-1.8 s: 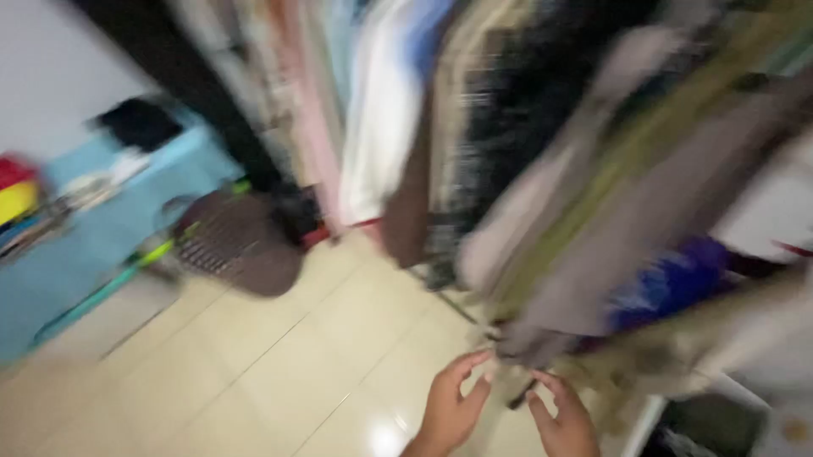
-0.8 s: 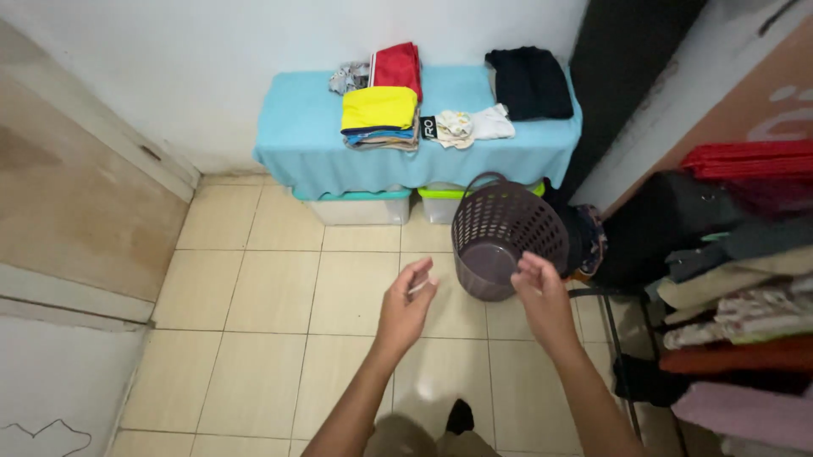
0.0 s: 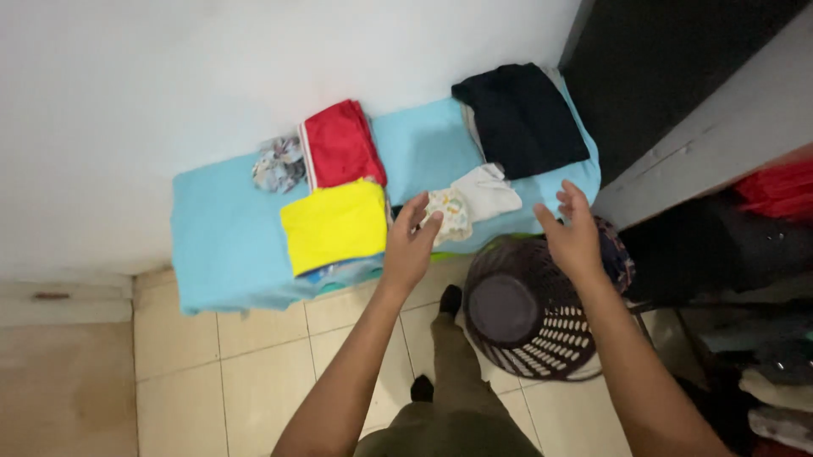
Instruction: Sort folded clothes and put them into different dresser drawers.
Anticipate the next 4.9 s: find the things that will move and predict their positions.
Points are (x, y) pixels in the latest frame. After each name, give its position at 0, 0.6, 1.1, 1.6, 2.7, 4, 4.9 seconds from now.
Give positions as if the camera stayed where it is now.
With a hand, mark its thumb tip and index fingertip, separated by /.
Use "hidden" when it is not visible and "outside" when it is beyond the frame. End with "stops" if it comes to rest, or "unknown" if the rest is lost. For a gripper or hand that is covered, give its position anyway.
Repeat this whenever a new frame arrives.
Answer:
stack of folded clothes with black top: (522, 119) (519, 117) (526, 127) (551, 78) outside outside outside
left hand: (437, 218)/(424, 197) (492, 127)/(467, 142) (511, 128)/(489, 132) (513, 39)/(521, 36) outside outside outside
right hand: (536, 212)/(564, 185) (532, 125)/(576, 104) (553, 127)/(574, 124) (615, 97)/(600, 120) outside outside outside

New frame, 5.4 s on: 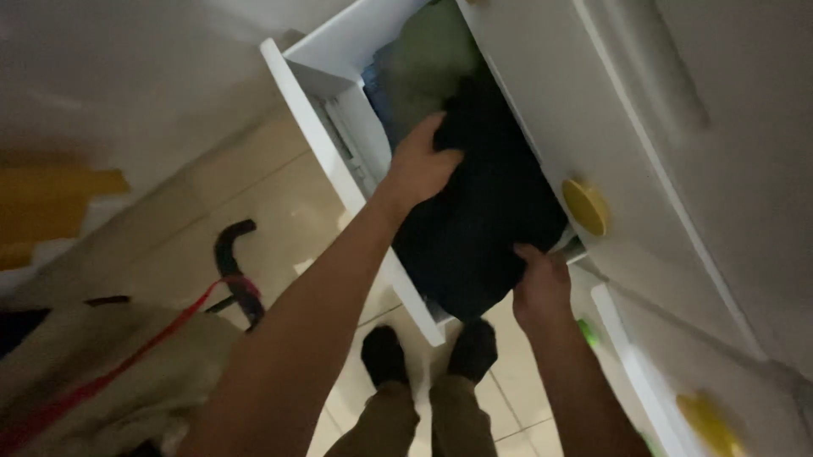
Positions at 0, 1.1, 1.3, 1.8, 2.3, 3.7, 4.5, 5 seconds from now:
stack of folded clothes with black top: (483, 216) (500, 196) (483, 207) (488, 189) stops
left hand: (459, 153)/(452, 120) (485, 145)/(483, 109) (488, 179)/(492, 133) (482, 241)/(458, 185) unknown
right hand: (521, 247)/(521, 231) (507, 223)/(567, 201) (492, 223)/(515, 179) (486, 257)/(529, 205) unknown

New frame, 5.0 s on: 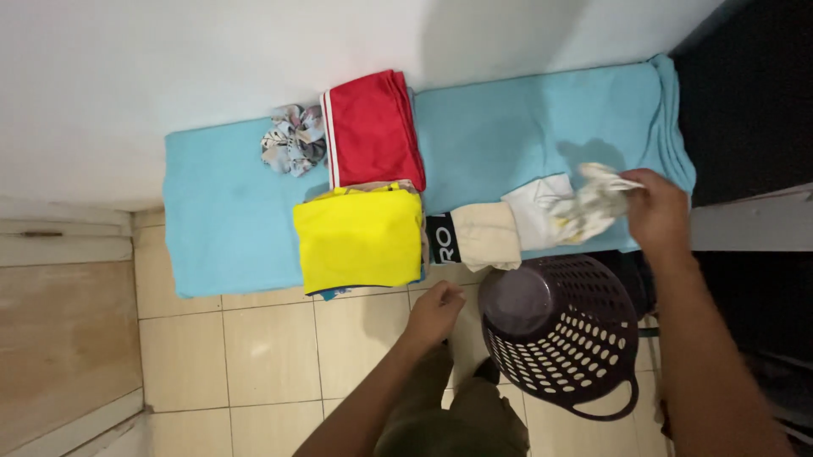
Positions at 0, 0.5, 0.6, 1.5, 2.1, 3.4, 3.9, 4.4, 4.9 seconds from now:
small white patterned garment: (591, 203) (612, 222) (612, 222) (612, 222) (612, 222) hidden hidden hidden hidden
cream underwear with black waistband: (475, 236) (475, 236) (475, 236) outside outside outside outside outside hidden
left hand: (461, 298)/(458, 293) (445, 303)/(443, 297) (449, 304)/(448, 299) outside outside outside outside outside outside
right hand: (632, 194)/(618, 182) (515, 268)/(520, 228) (485, 274)/(479, 234) outside outside outside outside outside outside

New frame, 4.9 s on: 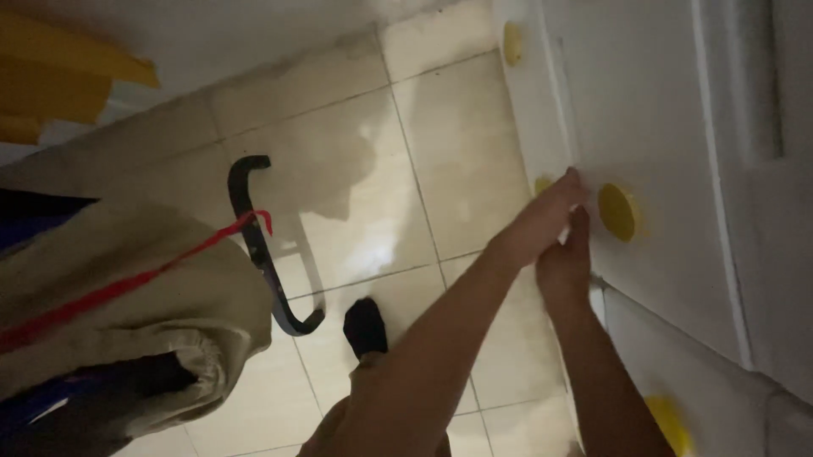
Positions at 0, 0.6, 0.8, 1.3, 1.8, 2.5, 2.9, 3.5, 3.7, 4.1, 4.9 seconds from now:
white drawer with mustard knobs: (533, 133) (531, 70) stops
white drawer with green knobs: (585, 418) (585, 418) (585, 418) (585, 418) (585, 418) (581, 236) (571, 240) (543, 263) (543, 263) (546, 271) (639, 340)
pale gray-green cloth: hidden hidden hidden hidden (636, 291) (636, 291) (636, 291) (587, 287) (581, 289) (592, 311) hidden
left hand: (580, 186)/(563, 171) (476, 244)/(475, 236) (455, 243)/(456, 234) (442, 295)/(441, 288) (494, 303)/(496, 297) (522, 329)/(525, 332) (522, 305)/(520, 300) (530, 313)/(526, 299) (519, 311)/(514, 296) (521, 309)/(516, 293) (597, 325)/(584, 294)
right hand: (545, 231)/(566, 206) (590, 279)/(610, 264) (602, 291)/(625, 277) (586, 260)/(598, 259) (594, 312)/(608, 295) (567, 308)/(595, 283) (541, 321)/(565, 294) (574, 295)/(566, 292) (576, 288)/(566, 287) (535, 298)/(532, 297) (669, 367)/(728, 353)

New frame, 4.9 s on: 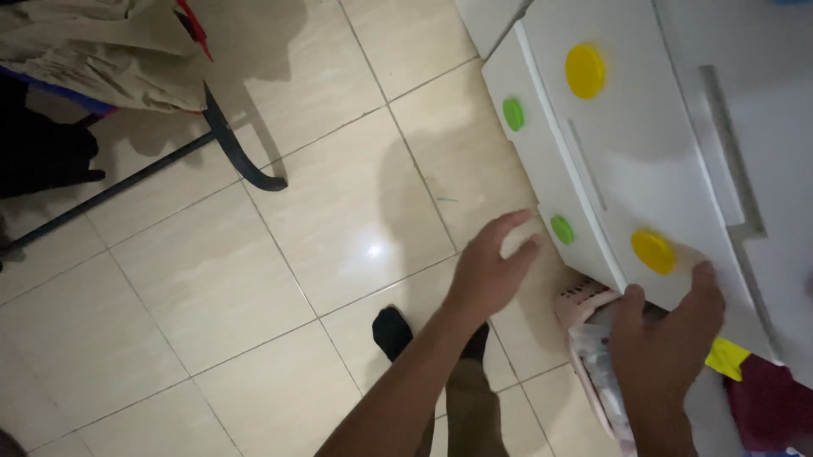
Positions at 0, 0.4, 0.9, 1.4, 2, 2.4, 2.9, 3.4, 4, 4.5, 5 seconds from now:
white drawer with bright yellow knobs: (622, 163) (615, 174) (468, 220) (448, 236) (455, 240) stops
dark green garment: hidden hidden (517, 146) (517, 146) (569, 133) (621, 221) (614, 213) (640, 196) stops
bunch of dark socks: hidden hidden (501, 350) (501, 350) (501, 350) (501, 350) (527, 312) (545, 324) (538, 307) (517, 287) (545, 298)
left hand: (537, 243)/(525, 213) (617, 254)/(623, 201) (480, 228)/(438, 153) (469, 253)/(451, 196) (485, 256)/(462, 194) (623, 296)/(608, 241) (614, 348)/(602, 280) (622, 377)/(591, 372) (606, 378)/(601, 364) (565, 359)/(555, 345) (571, 364)/(562, 349)
right hand: (626, 294)/(693, 267) (583, 271)/(638, 253) (412, 353)/(479, 315) (527, 303)/(500, 296) (580, 151)/(563, 134) (645, 240)/(621, 214) (618, 241)/(645, 206) (509, 204)/(506, 158) (554, 298)/(550, 283) (508, 284)/(491, 249) (511, 245)/(517, 236)

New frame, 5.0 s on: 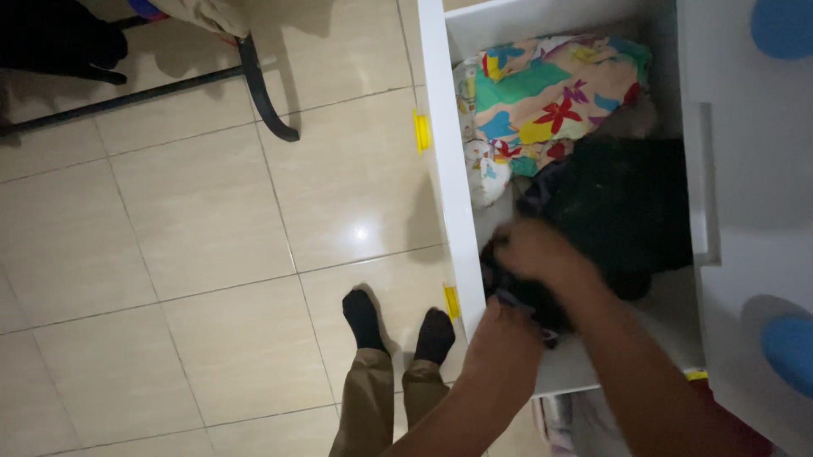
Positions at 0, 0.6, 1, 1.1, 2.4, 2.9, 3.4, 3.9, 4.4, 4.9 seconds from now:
colorful floral garment: (555, 102) (555, 102) (585, 91) (584, 92) (571, 96) (571, 96) (571, 96) hidden hidden hidden
bunch of dark socks: (514, 289) (516, 288) (517, 289) (517, 291) (502, 276) (497, 264) (503, 258) hidden hidden hidden
left hand: (522, 357)/(517, 343) (537, 355)/(533, 338) (538, 360)/(533, 344) (532, 361)/(526, 349) (508, 327)/(508, 274) (511, 342)/(509, 317) (391, 385)/(395, 343) outside outside outside
right hand: (494, 243)/(501, 237) (600, 125)/(609, 101) (547, 159)/(563, 101) (544, 166)/(543, 118) (536, 305)/(533, 284) (506, 272)/(505, 241) (471, 310)/(456, 290) outside outside outside

